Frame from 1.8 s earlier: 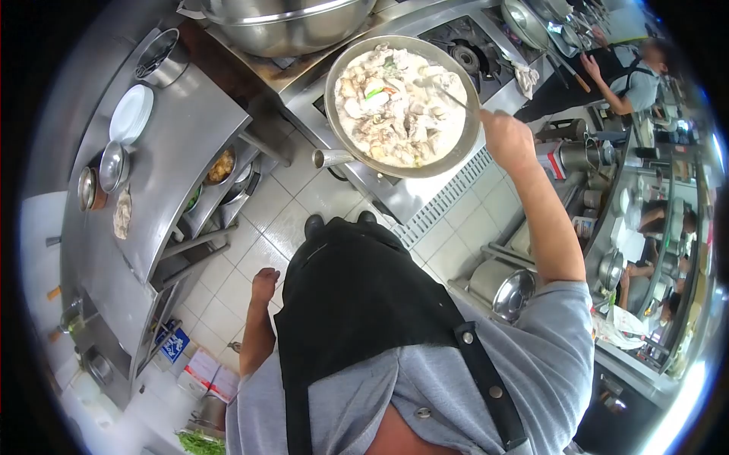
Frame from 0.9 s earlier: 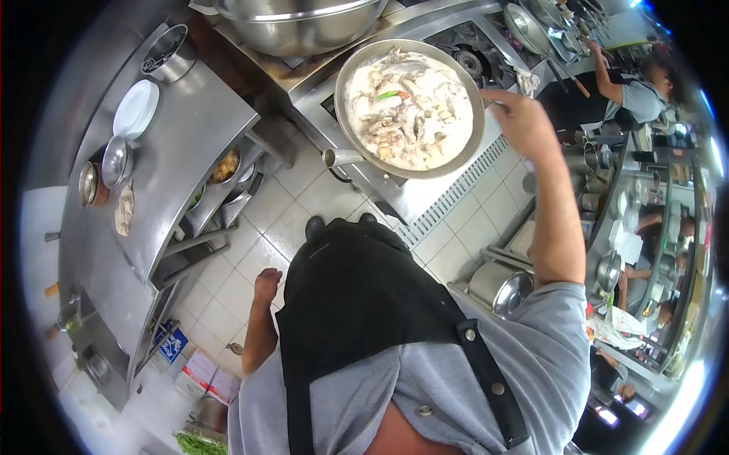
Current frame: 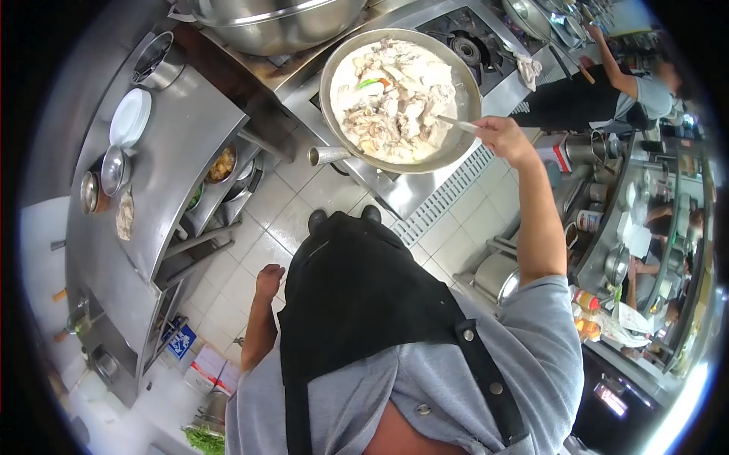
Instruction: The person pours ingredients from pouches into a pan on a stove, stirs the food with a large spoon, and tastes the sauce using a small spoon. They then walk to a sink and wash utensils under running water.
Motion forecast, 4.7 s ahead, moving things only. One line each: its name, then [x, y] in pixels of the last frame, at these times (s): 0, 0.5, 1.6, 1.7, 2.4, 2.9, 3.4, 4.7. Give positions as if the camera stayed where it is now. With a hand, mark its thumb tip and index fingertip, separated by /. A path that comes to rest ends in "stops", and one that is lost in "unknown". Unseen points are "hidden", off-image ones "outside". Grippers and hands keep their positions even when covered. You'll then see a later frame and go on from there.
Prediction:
large metal spoon with teal handle: [460, 124] [462, 117] [399, 166] [407, 168] [428, 153] [443, 68] [481, 97] [470, 106]
left hand: [279, 268]/[277, 267] [275, 255]/[274, 253] [248, 251]/[248, 250] [248, 250]/[247, 250] [260, 255]/[259, 255] [287, 272]/[286, 271] [316, 294]/[316, 296] [303, 291]/[301, 291]
right hand: [476, 132]/[471, 133] [502, 148]/[499, 136] [427, 202]/[424, 189] [440, 203]/[435, 189] [469, 192]/[460, 179] [475, 96]/[460, 82] [514, 130]/[504, 115] [513, 135]/[498, 119]

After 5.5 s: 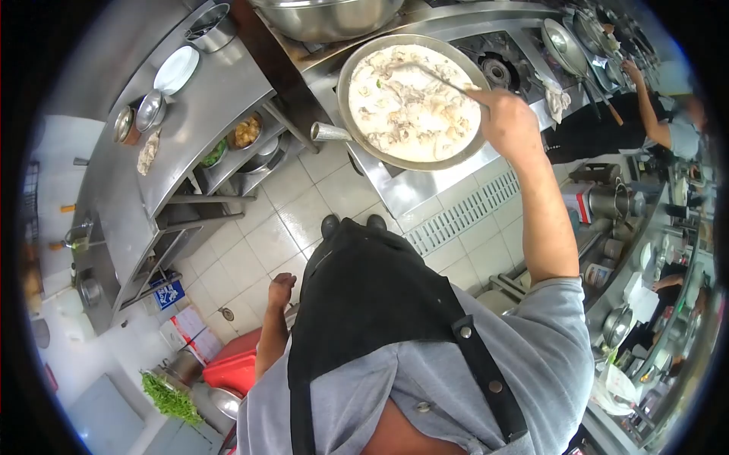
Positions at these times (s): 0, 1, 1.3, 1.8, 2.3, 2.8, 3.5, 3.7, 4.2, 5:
large metal spoon with teal handle: [444, 82] [469, 124] [447, 139] [429, 150] [436, 157] [483, 134] [435, 104] [443, 100] [431, 97] [480, 102]
left hand: [290, 277]/[290, 278] [296, 268]/[295, 262] [293, 246]/[291, 245] [262, 253]/[260, 253] [263, 242]/[263, 243] [273, 242]/[271, 243] [265, 240]/[264, 239] [265, 235]/[265, 235] [262, 241]/[262, 241] [300, 239]/[300, 238]
right hand: [486, 107]/[466, 90] [511, 163]/[501, 145] [480, 177]/[471, 161] [447, 196]/[441, 176] [447, 196]/[443, 179] [486, 177]/[487, 159] [436, 142]/[433, 121] [445, 143]/[441, 118] [429, 126]/[426, 118] [507, 146]/[499, 122]

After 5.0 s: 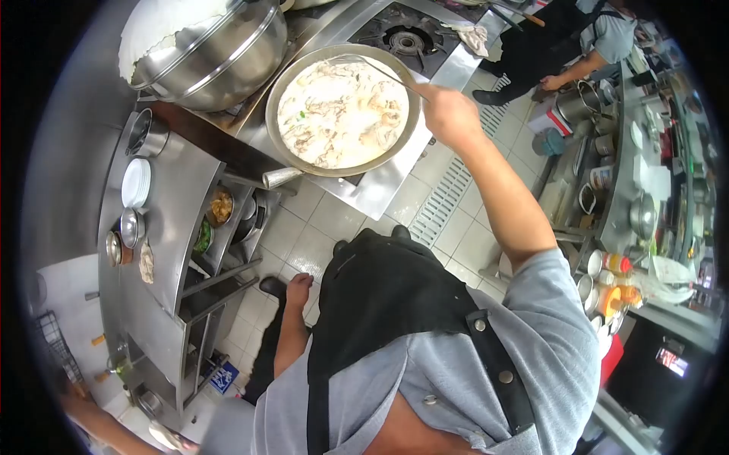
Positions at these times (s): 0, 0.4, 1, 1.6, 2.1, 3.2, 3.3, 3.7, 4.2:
large metal spoon with teal handle: [393, 77] [387, 127] [394, 150] stops
small metal tasting spoon: hidden hidden hidden hidden hidden [643, 229] [646, 231] [639, 284] [565, 270]
left hand: [307, 276]/[307, 275] [333, 283]/[331, 283] [352, 258]/[349, 261] [584, 259]/[581, 255] [640, 254]/[639, 245] [635, 222]/[634, 222] [637, 225]/[636, 223] [627, 282]/[630, 280] [526, 301]/[521, 290]
right hand: [429, 104]/[411, 87] [441, 158]/[431, 143] [465, 202]/[474, 177] [518, 384]/[520, 383] [466, 379]/[463, 378] [567, 361]/[565, 360] [600, 341]/[597, 339] [637, 284]/[634, 273] [566, 283]/[563, 283]

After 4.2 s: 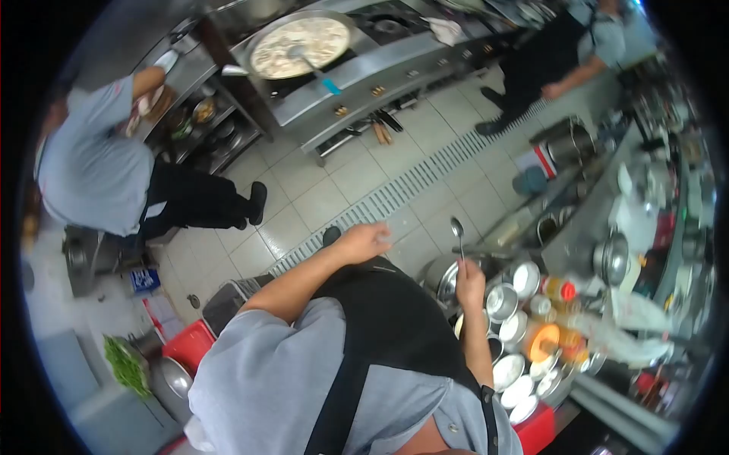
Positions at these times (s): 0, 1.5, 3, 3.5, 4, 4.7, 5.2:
small metal tasting spoon: [461, 245] [277, 43] [375, 33] outside outside outside [342, 7]
left hand: [384, 247]/[383, 233] [319, 266]/[319, 269] [295, 225]/[295, 228] [300, 210]/[299, 214] [303, 229]/[301, 233] [284, 216]/[284, 220] [263, 220]/[263, 227]
right hand: [459, 260]/[457, 265] [287, 36]/[283, 39] [395, 34]/[391, 32] outside outside outside [348, 21]/[350, 18]

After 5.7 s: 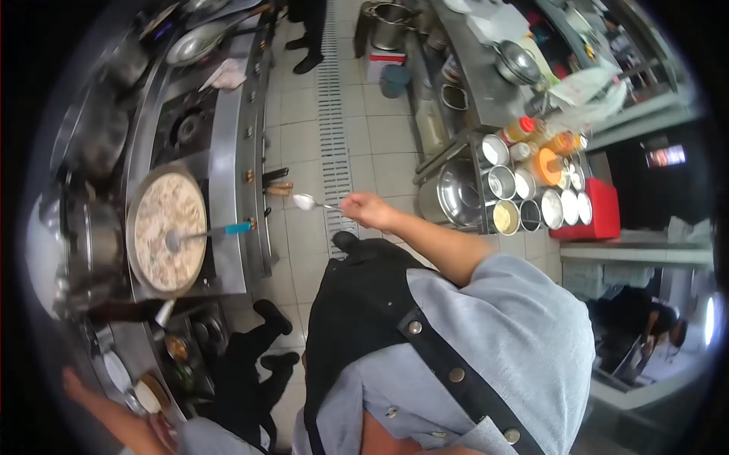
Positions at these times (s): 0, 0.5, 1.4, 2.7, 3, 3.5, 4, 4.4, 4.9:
small metal tasting spoon: [322, 205] [399, 152] [290, 189] [239, 282] [169, 277] [173, 273] [156, 258] [190, 188] [225, 171]
left hand: [302, 334]/[304, 338] [310, 268]/[309, 271] [333, 309]/[335, 306] [416, 354]/[414, 355] [399, 367]/[399, 367] [396, 378]/[397, 378] [377, 349]/[377, 348] [381, 335]/[381, 334] [353, 331]/[355, 333]
right hand: [341, 211]/[339, 210] [417, 165]/[412, 164] [319, 186]/[308, 187] [256, 265]/[249, 269] [176, 269]/[172, 268] [173, 270]/[169, 270] [165, 245]/[162, 247] [201, 176]/[198, 177] [241, 158]/[237, 158]

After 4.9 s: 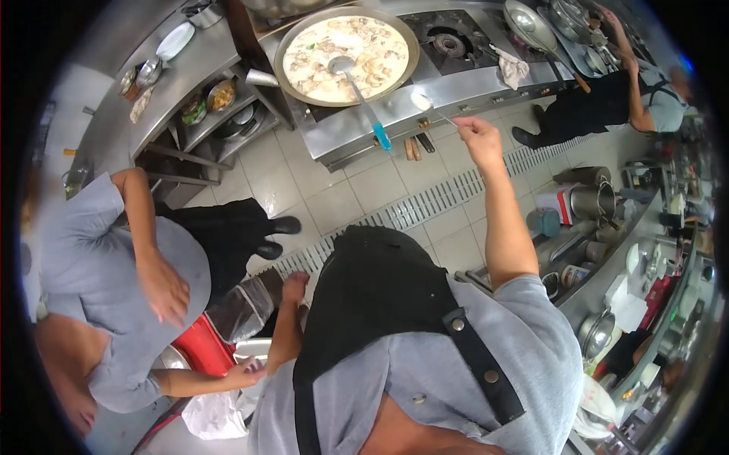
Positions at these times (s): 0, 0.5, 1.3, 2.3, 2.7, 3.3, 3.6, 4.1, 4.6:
small metal tasting spoon: [440, 114] [411, 133] [131, 199] [88, 233] [83, 254] [72, 218] [74, 204] [81, 197] hidden
left hand: [305, 277]/[303, 278] [322, 247]/[318, 247] [273, 264]/[274, 265] [91, 232]/[95, 228] [83, 255]/[85, 251] [72, 220]/[74, 218] [74, 207]/[75, 205] [78, 203]/[79, 203] [77, 192]/[81, 188]
right hand: [458, 128]/[455, 123] [500, 114]/[483, 85] [120, 120]/[99, 113] [91, 229]/[90, 225] [77, 209]/[81, 211] [76, 167]/[80, 169] [76, 168]/[78, 168] [81, 191]/[84, 190] [77, 191]/[80, 190]

